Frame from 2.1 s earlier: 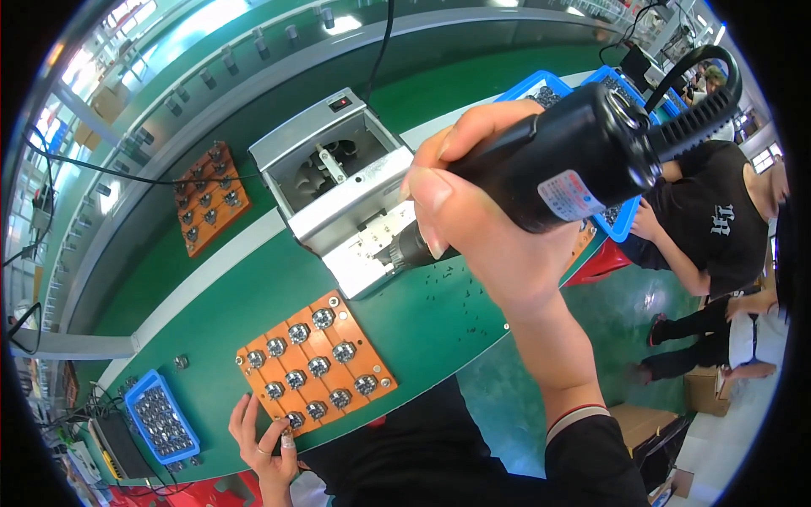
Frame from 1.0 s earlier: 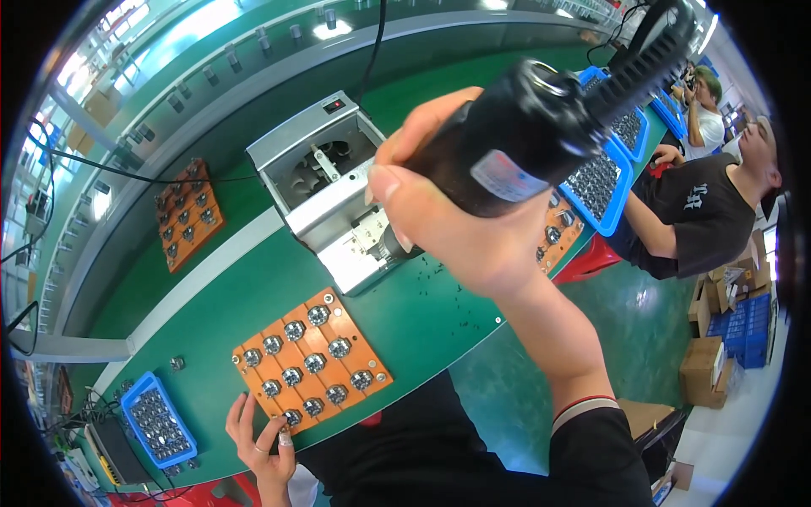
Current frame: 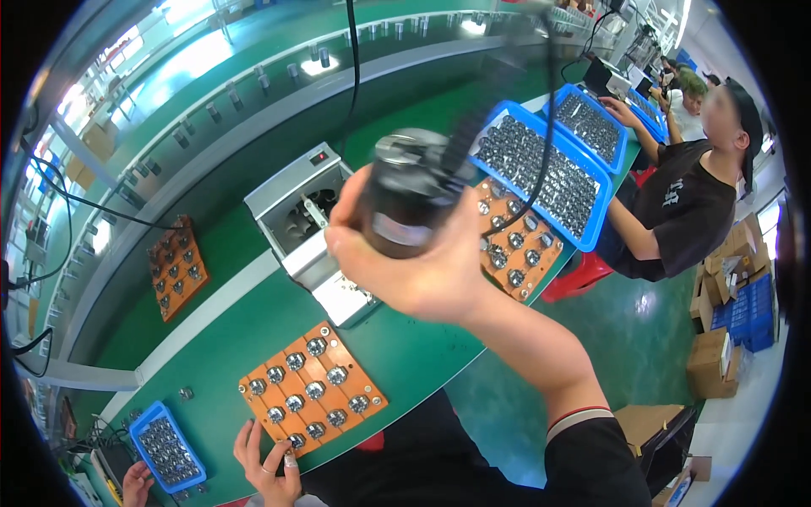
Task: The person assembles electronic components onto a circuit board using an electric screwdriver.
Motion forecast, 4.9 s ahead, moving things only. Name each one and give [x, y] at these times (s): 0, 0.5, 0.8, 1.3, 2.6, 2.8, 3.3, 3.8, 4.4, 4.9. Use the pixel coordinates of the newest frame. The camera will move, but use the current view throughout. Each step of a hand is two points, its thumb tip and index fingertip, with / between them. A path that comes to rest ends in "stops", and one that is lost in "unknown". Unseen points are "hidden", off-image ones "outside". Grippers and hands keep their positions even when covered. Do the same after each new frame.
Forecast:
black electric screwdriver: [403, 215] [454, 193] [439, 221] [307, 443] [265, 460] [263, 464] [259, 485] [241, 490] [242, 491] [425, 483]
right hand: [332, 234]/[343, 207] [398, 188]/[408, 162] [400, 205]/[410, 178] [300, 438]/[301, 410] [256, 461]/[263, 438] [255, 467]/[260, 444] [259, 485]/[250, 471] [247, 498]/[236, 475] [243, 497]/[243, 485] [395, 466]/[418, 451]

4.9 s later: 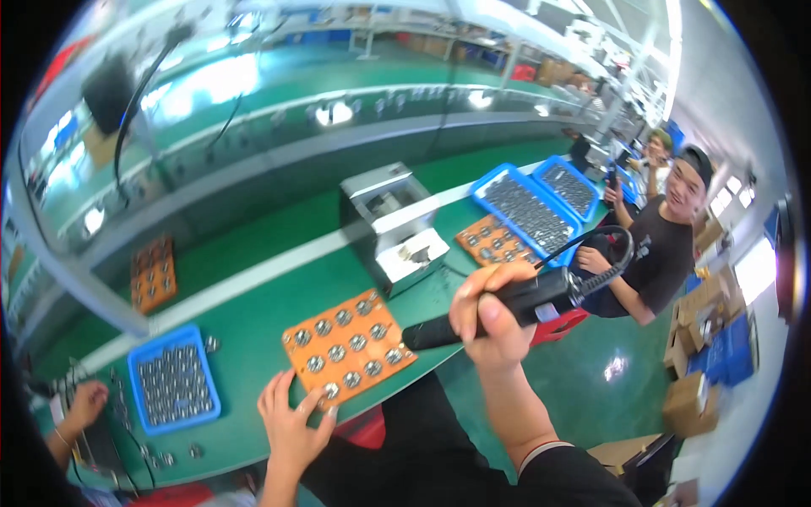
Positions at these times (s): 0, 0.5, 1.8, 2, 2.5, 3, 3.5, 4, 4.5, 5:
black electric screwdriver: [494, 313] [525, 240] [513, 290] [509, 291] [511, 293] [516, 298] [510, 298] [499, 305] [495, 309] [494, 312]
left hand: [332, 414]/[325, 395] [319, 410]/[314, 394] [298, 392]/[270, 362] [303, 373]/[289, 344] [303, 363]/[297, 343] [308, 367]/[294, 345] [294, 396]/[271, 371] [293, 395]/[272, 374] [303, 393]/[282, 373] [384, 401]/[365, 380]
right hand: [477, 300]/[493, 280] [509, 224]/[518, 218] [506, 280]/[512, 264] [502, 279]/[508, 263] [506, 283]/[512, 268] [514, 286]/[519, 272] [506, 290]/[510, 276] [500, 298]/[508, 283] [501, 305]/[508, 289] [494, 313]/[503, 296]

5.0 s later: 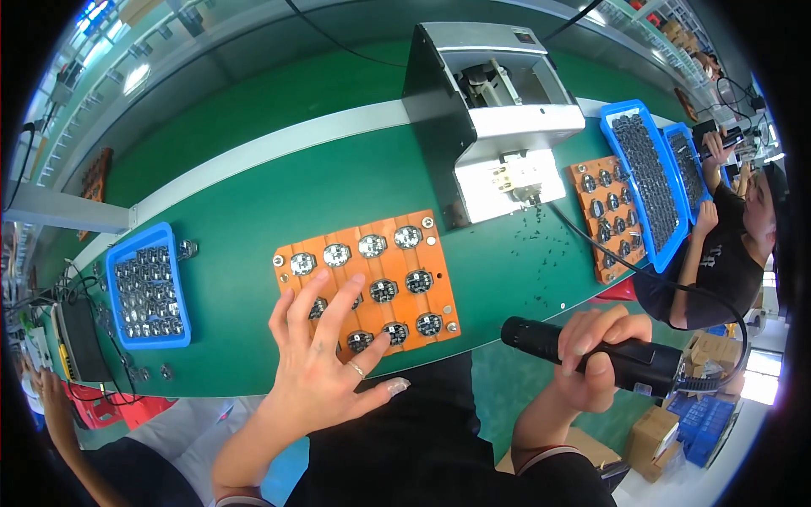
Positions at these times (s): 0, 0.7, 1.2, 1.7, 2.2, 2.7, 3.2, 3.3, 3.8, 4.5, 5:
black electric screwdriver: [596, 355] [719, 265] [694, 200] [696, 163] [686, 172] [678, 150] [698, 172] [690, 167] [653, 125] [680, 155] [677, 158]
left hand: [394, 383]/[377, 348] [377, 373]/[376, 346] [374, 369]/[374, 346] [375, 364]/[374, 345] unknown
right hand: [597, 364]/[617, 335] [718, 238]/[734, 214] [649, 157]/[684, 146] [647, 124]/[662, 109] [641, 132]/[665, 116] [623, 110]/[638, 96] [652, 124]/[666, 113] [649, 121]/[663, 110] [612, 97]/[620, 90] [638, 109]/[647, 96] [647, 105]/[650, 91]

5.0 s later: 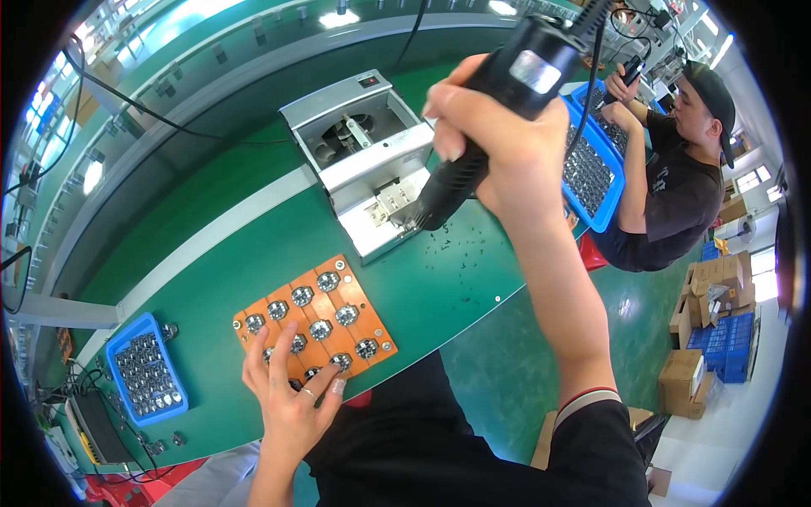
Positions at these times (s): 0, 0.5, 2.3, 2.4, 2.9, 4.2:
black electric screwdriver: [494, 124] [431, 311] [328, 379] [323, 382] [328, 381] [499, 138]
right hand: [437, 97]/[443, 82] [406, 315]/[442, 274] [307, 394]/[324, 363] [306, 397]/[321, 363] [305, 397]/[322, 371] [415, 137]/[445, 105]

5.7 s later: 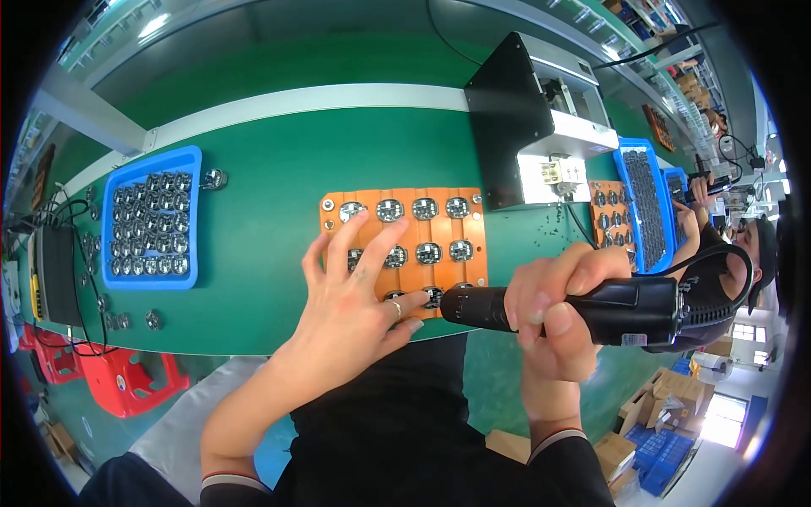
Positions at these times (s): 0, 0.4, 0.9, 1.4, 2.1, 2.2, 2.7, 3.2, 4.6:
black electric screwdriver: [568, 311] [564, 315] [559, 318] [559, 325] [529, 361] [522, 357] [518, 354] [521, 346] [496, 367]
right hand: [544, 315]/[586, 282] [545, 323]/[586, 288] [541, 330]/[585, 293] [543, 335]/[580, 295] [484, 383]/[541, 349] [488, 387]/[547, 345] [499, 405]/[556, 355] [503, 396]/[556, 354] [494, 424]/[536, 409]

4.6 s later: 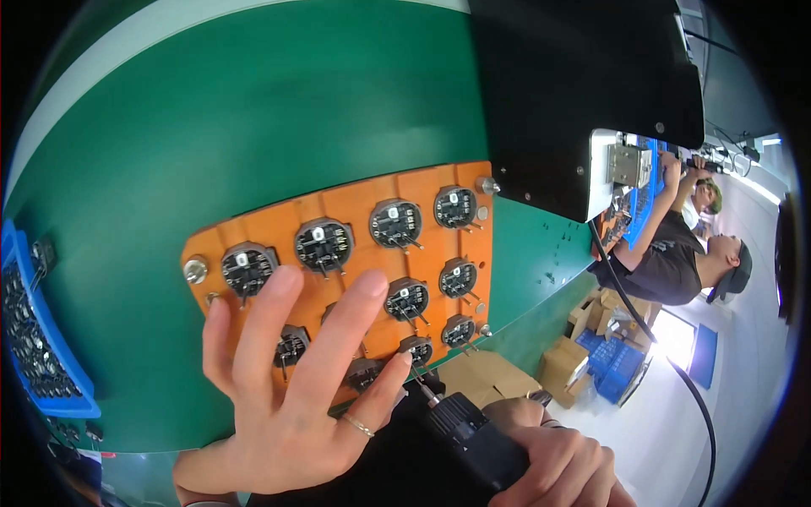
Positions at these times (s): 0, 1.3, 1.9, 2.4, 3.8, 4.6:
black electric screwdriver: [520, 475] [632, 411] [505, 354] [502, 350] [499, 350] [511, 349]
left hand: [366, 392]/[397, 359] [348, 421]/[340, 401] [287, 402]/[211, 367] [258, 411]/[197, 372] [252, 410]/[187, 361] [266, 437]/[186, 357]
right hand: outside [605, 424]/[638, 385] [461, 364]/[482, 347] [457, 356]/[474, 342] [456, 358]/[475, 343] [467, 351]/[491, 332]

